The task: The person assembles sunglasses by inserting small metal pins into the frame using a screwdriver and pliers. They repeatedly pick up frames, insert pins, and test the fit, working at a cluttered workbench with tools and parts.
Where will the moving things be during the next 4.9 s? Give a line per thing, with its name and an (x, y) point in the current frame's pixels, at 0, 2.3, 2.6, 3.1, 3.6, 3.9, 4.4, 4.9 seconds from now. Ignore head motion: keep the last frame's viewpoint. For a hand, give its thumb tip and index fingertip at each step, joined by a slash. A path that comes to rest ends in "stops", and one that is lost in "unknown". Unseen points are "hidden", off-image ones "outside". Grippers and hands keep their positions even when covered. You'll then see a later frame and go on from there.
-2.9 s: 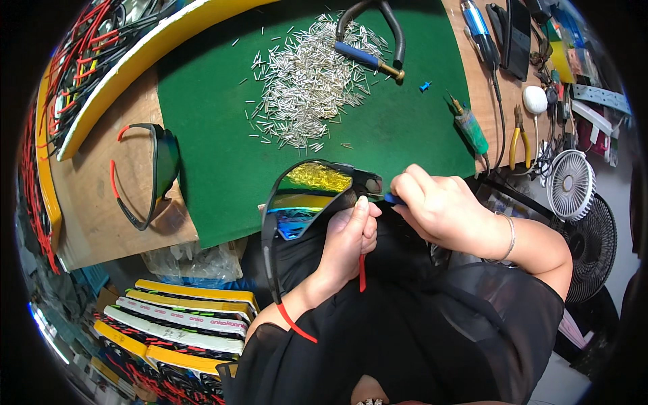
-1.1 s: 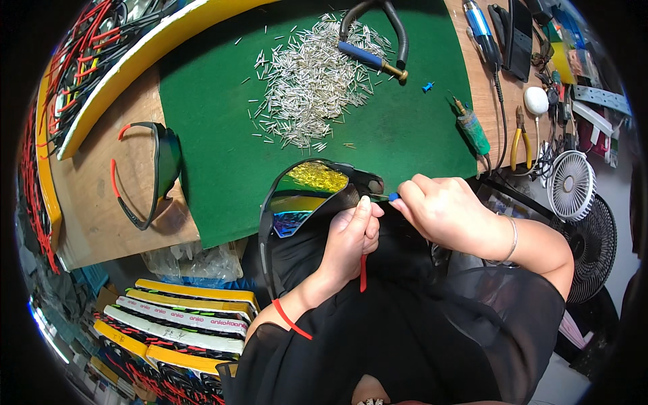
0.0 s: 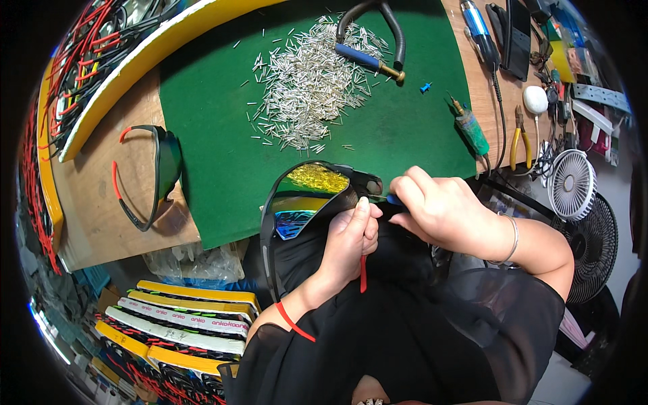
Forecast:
black sunglasses with red temple tips: hidden (306, 192) (308, 192) (334, 201) (354, 228) (301, 178) (299, 228) (311, 220)
blue-handled brass screwdriver: (393, 199) (394, 198) (396, 198) (432, 135) (396, 90) stops
yellow-handled pliers: (520, 135) (520, 135) (520, 135) (520, 135) (520, 135) (516, 130) (398, 217) (396, 216)
right hand: (398, 209)/(411, 196) (401, 207)/(414, 194) (406, 206)/(414, 191) (436, 145)/(438, 129) (461, 109)/(476, 90) (506, 139)/(516, 149) (394, 232)/(390, 202) (389, 227)/(385, 199)

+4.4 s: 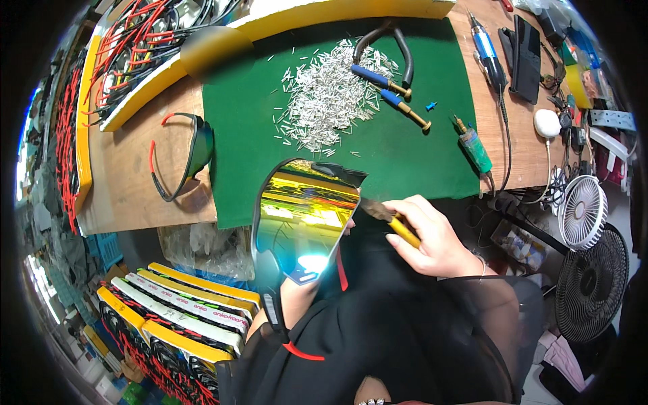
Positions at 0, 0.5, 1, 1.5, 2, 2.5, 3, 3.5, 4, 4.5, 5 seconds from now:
black sunglasses with red temple tips: (304, 218) (318, 216) (320, 223) (317, 222) (342, 239) (340, 239) (308, 208) (283, 191) (302, 215) (290, 208) (215, 176)
yellow-handled pliers: (395, 221) (394, 220) (392, 228) (397, 231) (408, 237) (405, 233) (392, 227) (394, 225) (394, 226) (394, 230) (445, 240)
left hand: (333, 186)/(347, 192) (323, 185)/(343, 197) (328, 190)/(339, 207) (330, 192)/(348, 199) (341, 190)/(356, 198) (339, 189)/(353, 197) (343, 193)/(356, 204) (344, 192)/(353, 206) (339, 191)/(346, 208) (341, 195)/(354, 208) (298, 170)/(318, 183)
right hand: (391, 237)/(390, 206) (387, 232)/(386, 204) (381, 239)/(380, 213) (389, 245)/(388, 216) (392, 249)/(390, 225) (392, 247)/(388, 228) (389, 243)/(391, 217) (403, 235)/(401, 207) (394, 243)/(394, 219) (399, 243)/(398, 214) (450, 259)/(451, 232)

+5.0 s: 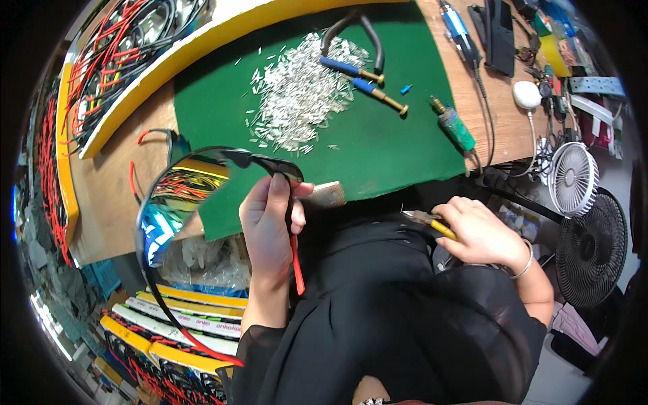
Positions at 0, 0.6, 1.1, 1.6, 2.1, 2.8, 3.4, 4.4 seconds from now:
black sunglasses with red temple tips: (192, 192) (300, 193) (363, 165) (371, 155) (361, 191) (350, 181) (269, 185) (262, 183)
yellow-handled pliers: (435, 224) (508, 129) stops
green electric screwdriver: (455, 128) (455, 128) (455, 128) (455, 128) (455, 128) (455, 128) (448, 118) (371, 161)
left hand: (274, 174)/(296, 185) (336, 188)/(347, 198) (350, 219)/(358, 204) (355, 214)/(363, 201) (351, 213)/(357, 199) (353, 205)/(366, 204) (335, 206)/(349, 214) (316, 197)/(335, 209)
right hand: (443, 242)/(441, 214) (506, 133)/(532, 116) (366, 175)/(361, 172) (372, 176)/(369, 168) (373, 182)/(363, 167) (366, 179)/(359, 166) (440, 122)/(449, 101) (382, 174)/(370, 149)

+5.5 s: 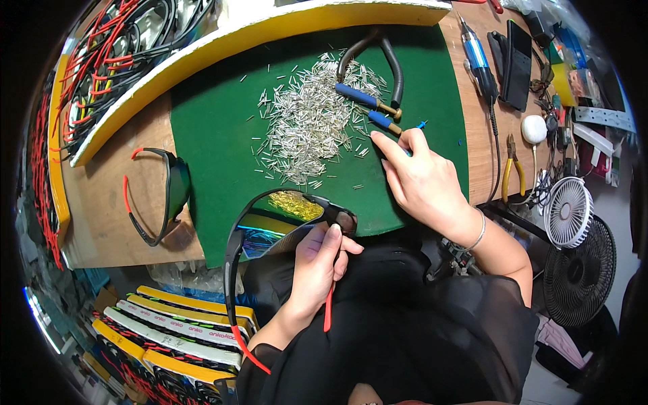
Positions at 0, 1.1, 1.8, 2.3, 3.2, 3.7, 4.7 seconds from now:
black sunglasses with red temple tips: (278, 220) (283, 198) (293, 200) (306, 197) (301, 181) (393, 193) (196, 273)
green electric screwdriver: hidden (393, 242) (385, 234) (381, 232) (373, 228) (454, 153) (469, 161)
left hand: (332, 224)/(345, 232) (332, 220)/(349, 229) (332, 218)/(352, 228) (335, 218)/(354, 231) (333, 215)/(350, 231) (355, 223)/(365, 212) (172, 273)/(166, 255)
right hand: (393, 164)/(383, 138) (394, 249)/(369, 233) (387, 240)/(370, 224) (382, 239)/(367, 224) (376, 236)/(362, 218) (447, 165)/(457, 134) (243, 231)/(237, 210)

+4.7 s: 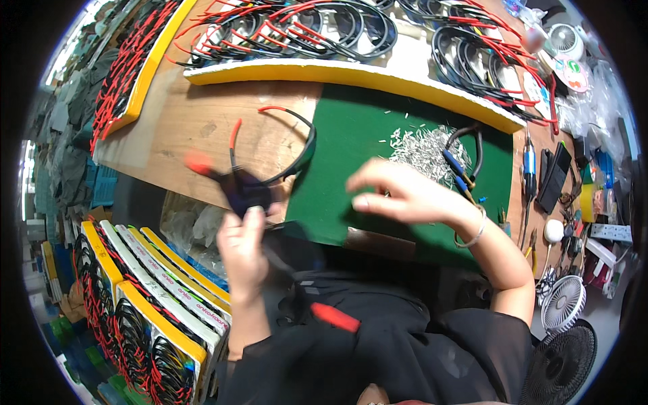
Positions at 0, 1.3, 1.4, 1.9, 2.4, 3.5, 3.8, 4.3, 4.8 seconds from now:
black sunglasses with red temple tips: (273, 228) (243, 167) stops
black sunglasses with red temple tips: (296, 157) (409, 264) (410, 259) (413, 287) (415, 304) (390, 296) stops
blue-handled brass screwdriver: (466, 189) (466, 189) (466, 189) (466, 189) (466, 189) (439, 261) (436, 261) hidden hidden
left hand: (261, 212)/(262, 196) (380, 198)/(385, 174) (386, 195)/(392, 175) (425, 223)/(430, 221) (438, 257)/(442, 248) (414, 261)/(421, 280) stops
right hand: (360, 208)/(356, 193) (454, 263)/(466, 225) (446, 260)/(444, 242) (476, 312)/(470, 298) (462, 224)/(462, 220) (442, 264)/(431, 258) (441, 263)/(429, 260) (450, 267)/(440, 261) (445, 272)/(446, 266)

